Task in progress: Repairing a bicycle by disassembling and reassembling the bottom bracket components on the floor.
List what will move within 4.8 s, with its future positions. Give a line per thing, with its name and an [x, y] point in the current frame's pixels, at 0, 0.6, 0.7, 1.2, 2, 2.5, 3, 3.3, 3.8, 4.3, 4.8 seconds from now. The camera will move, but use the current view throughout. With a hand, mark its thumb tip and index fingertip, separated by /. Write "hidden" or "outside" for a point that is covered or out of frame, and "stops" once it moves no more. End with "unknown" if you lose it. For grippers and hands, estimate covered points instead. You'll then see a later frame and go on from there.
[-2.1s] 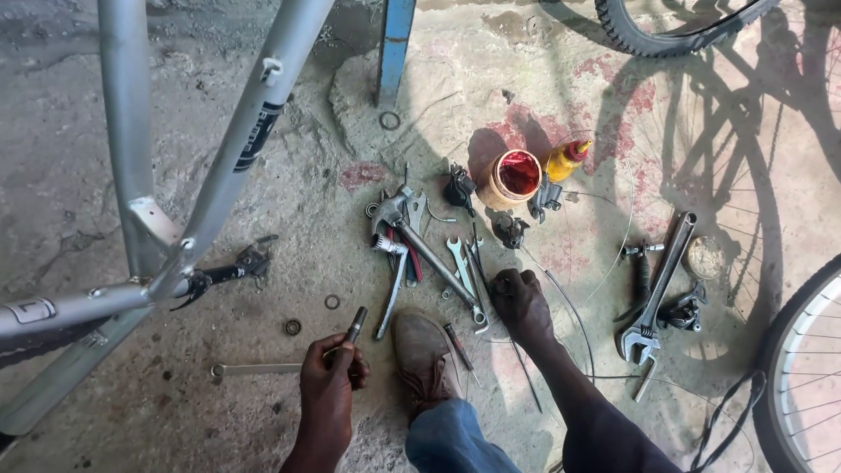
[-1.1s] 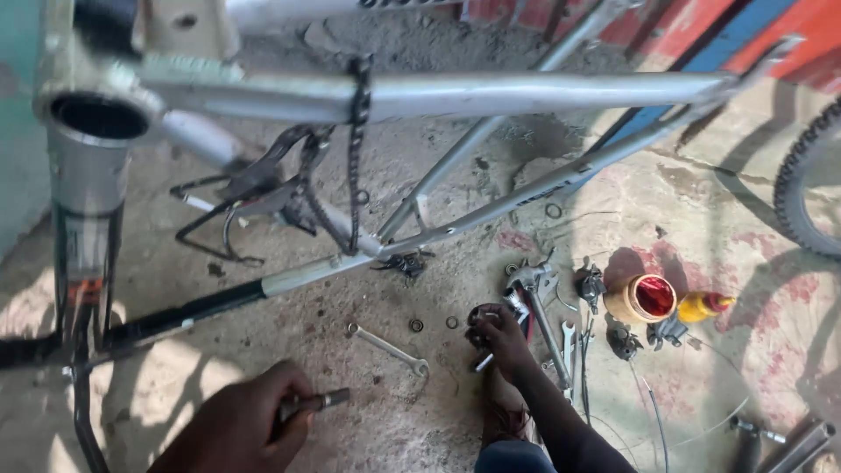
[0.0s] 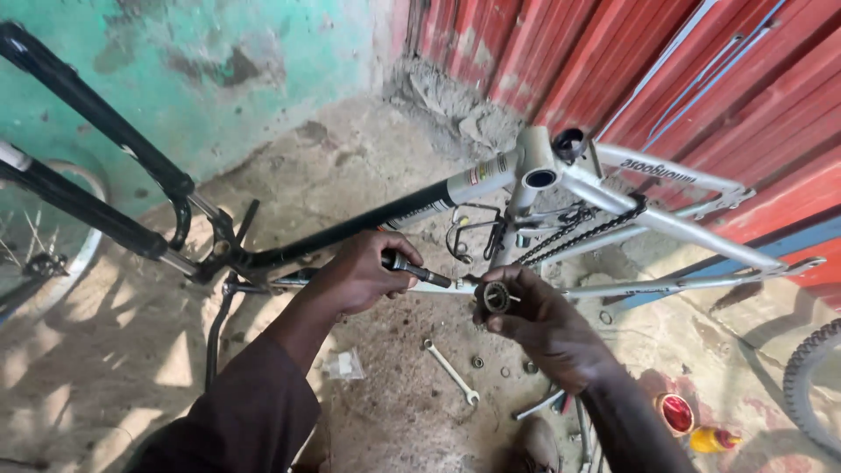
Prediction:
dark steel bottom bracket spindle: [413, 269] [416, 272] [425, 291] [484, 374] [495, 360] [448, 224] [466, 192] [477, 192] [464, 225] [473, 250] [478, 255]
black threaded bottom bracket cup: [569, 143] [569, 143] [569, 143] [569, 143] [569, 143] [569, 143] [567, 142] [586, 173] [510, 233] [494, 255] [495, 257]
grey metal bearing cup: [495, 297] [509, 292] [535, 314] [540, 374] stops
left hand: [410, 278]/[415, 263] [414, 280]/[415, 272] [431, 307]/[429, 300] [473, 367]/[478, 382] [495, 376]/[492, 373] [468, 236]/[457, 251] [478, 213]/[483, 194] [488, 219]/[476, 195] [455, 241]/[460, 223] [465, 266]/[470, 243] [470, 270]/[472, 246]
right hand: [488, 324]/[482, 277] [519, 310]/[503, 278] [534, 328]/[516, 315] [546, 377]/[543, 372] [555, 346]/[552, 343] [545, 225]/[543, 209] [565, 147]/[582, 111] [568, 187]/[580, 143] [507, 255]/[511, 219] [482, 278]/[492, 242] [482, 285]/[490, 247]

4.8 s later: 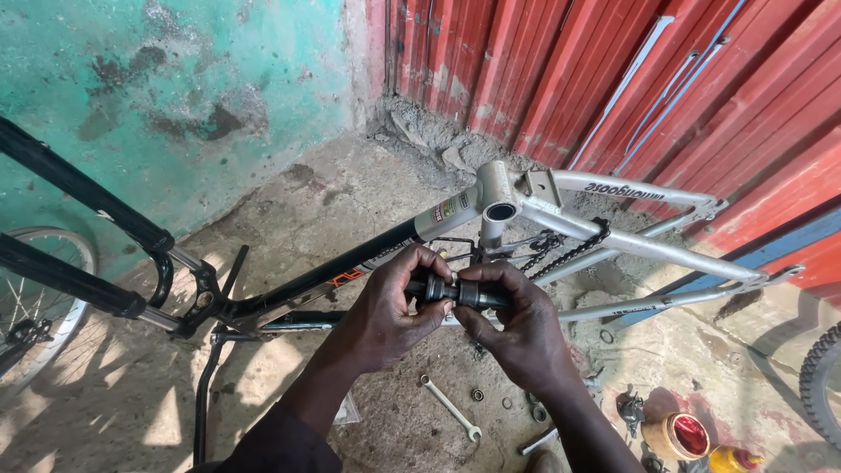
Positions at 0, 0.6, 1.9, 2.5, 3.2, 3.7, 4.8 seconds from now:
dark steel bottom bracket spindle: [449, 292] [448, 288] [458, 291] [461, 290] [415, 342] [399, 343] [400, 343]
black threaded bottom bracket cup: [468, 293] [461, 286] [507, 295] [526, 301] hidden hidden hidden
small silver ring bearing: [477, 394] [477, 394] [477, 394] [477, 394] [477, 394] hidden [425, 297]
left hand: [443, 310]/[442, 283] [438, 275]/[440, 276] [451, 304]/[447, 285] [451, 305]/[450, 272] [421, 301]/[426, 307] [406, 290]/[415, 307] [418, 278]/[422, 299]
right hand: [458, 324]/[462, 282] [441, 314]/[456, 277] [483, 292]/[479, 279] [499, 299]/[498, 290] [490, 367]/[492, 372] [471, 383]/[477, 378] [430, 321]/[426, 300]

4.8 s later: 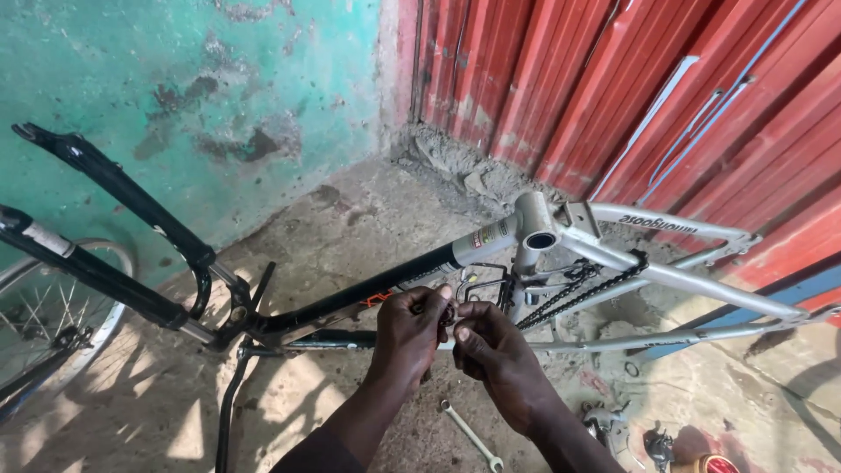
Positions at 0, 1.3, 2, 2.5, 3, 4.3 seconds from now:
dark steel bottom bracket spindle: [428, 357] [437, 327] [438, 329] [439, 330] [438, 334] [452, 357]
small silver ring bearing: [449, 314] [472, 327] [476, 319] [477, 319] [485, 315] [491, 336]
left hand: [447, 293]/[451, 314] [472, 333]/[466, 310] [476, 340]/[471, 313] [478, 346]/[474, 313] [481, 338]/[482, 301] [500, 356]/[485, 343]
right hand: [460, 336]/[455, 315] [486, 331]/[489, 311] [488, 325]/[479, 313] [488, 328]/[483, 312] [500, 338]/[497, 304] [516, 313]/[503, 312]

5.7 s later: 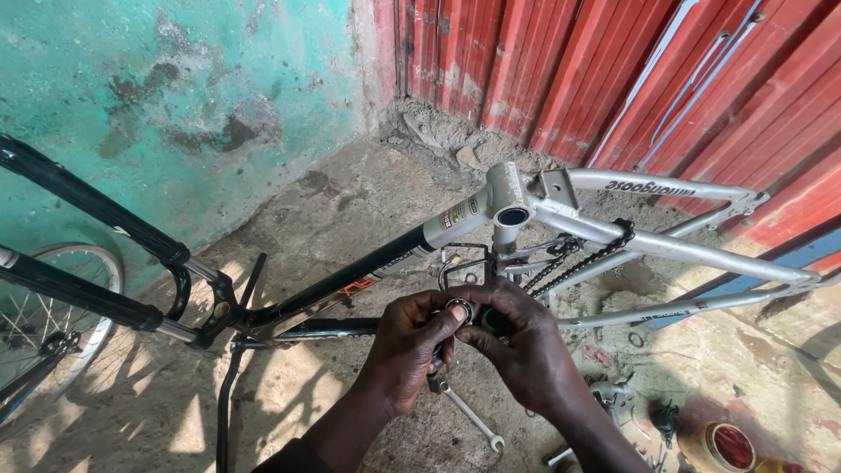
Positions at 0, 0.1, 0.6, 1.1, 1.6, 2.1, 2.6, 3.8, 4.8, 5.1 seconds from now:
dark steel bottom bracket spindle: [435, 364] [432, 369] [437, 367] [426, 374] [420, 368] [421, 356] [416, 330] [488, 342] [483, 396] [491, 395]
black threaded bottom bracket cup: [490, 319] [494, 323] [486, 319] [492, 323] [476, 321] [472, 308] hidden hidden hidden hidden
small silver ring bearing: [460, 311] [464, 316] [464, 314] [467, 322] [458, 317] [445, 291] [409, 271] hidden hidden hidden
left hand: [463, 320]/[476, 305] [463, 322]/[471, 320] [467, 320]/[475, 313] [459, 329]/[463, 331] [450, 322]/[456, 317] [436, 291]/[441, 291] [394, 269]/[411, 273] [493, 351]/[498, 366] [488, 413]/[487, 415] [499, 411]/[498, 416]
right hand: [457, 336]/[447, 298] [459, 340]/[445, 301] [453, 331]/[459, 309] [452, 339]/[448, 317] [448, 327]/[443, 305] [457, 325]/[469, 290] [432, 355]/[436, 361] [586, 318]/[581, 309] [573, 363]/[574, 371] [556, 361]/[566, 357]

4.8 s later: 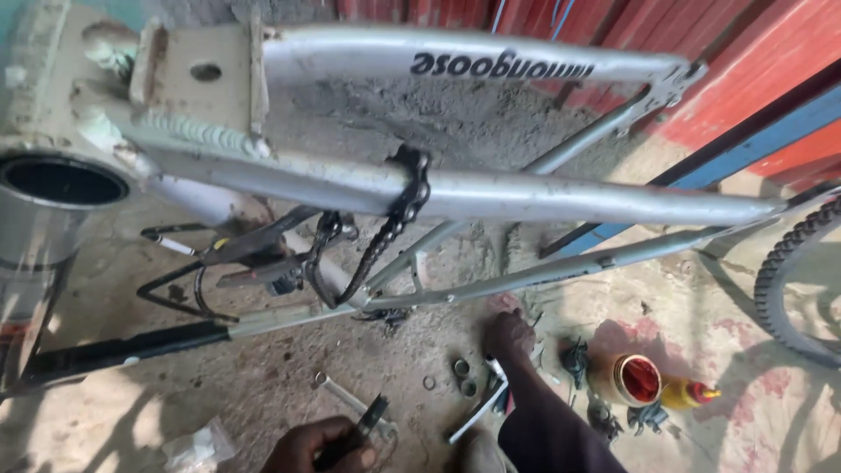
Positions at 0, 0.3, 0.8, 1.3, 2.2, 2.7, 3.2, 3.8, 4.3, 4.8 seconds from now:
dark steel bottom bracket spindle: [357, 434] [360, 442] outside outside outside outside hidden outside outside outside
left hand: [362, 461]/[363, 461] [368, 470]/[371, 470] outside outside outside outside outside outside outside outside
right hand: [500, 324]/[502, 331] [476, 333]/[488, 327] [381, 430]/[357, 437] [202, 469]/[213, 452] outside outside unknown

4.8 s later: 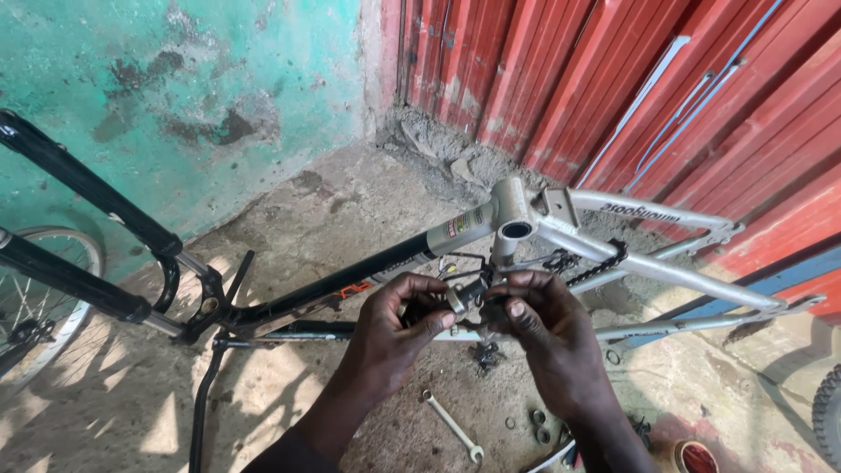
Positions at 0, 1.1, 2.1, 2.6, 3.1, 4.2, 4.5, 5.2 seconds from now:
dark steel bottom bracket spindle: [449, 302] [399, 344] [412, 326] [412, 322] [412, 324] [414, 331] [416, 324] [420, 324]
small silver ring bearing: [455, 301] [460, 325] [457, 330] [455, 328] [458, 320] [462, 332] [462, 325] [459, 323]
left hand: [453, 326]/[447, 300] [442, 326]/[435, 339] [453, 336]/[451, 334] [453, 335]/[447, 332] [454, 333]/[443, 338] [466, 344]/[463, 312] stops
right hand: [513, 311]/[508, 285] [457, 348]/[461, 312] [451, 362]/[465, 320] [455, 356]/[461, 317] [465, 349]/[471, 306] [470, 354]/[468, 322] [469, 350]/[484, 328] [464, 347]/[467, 310]

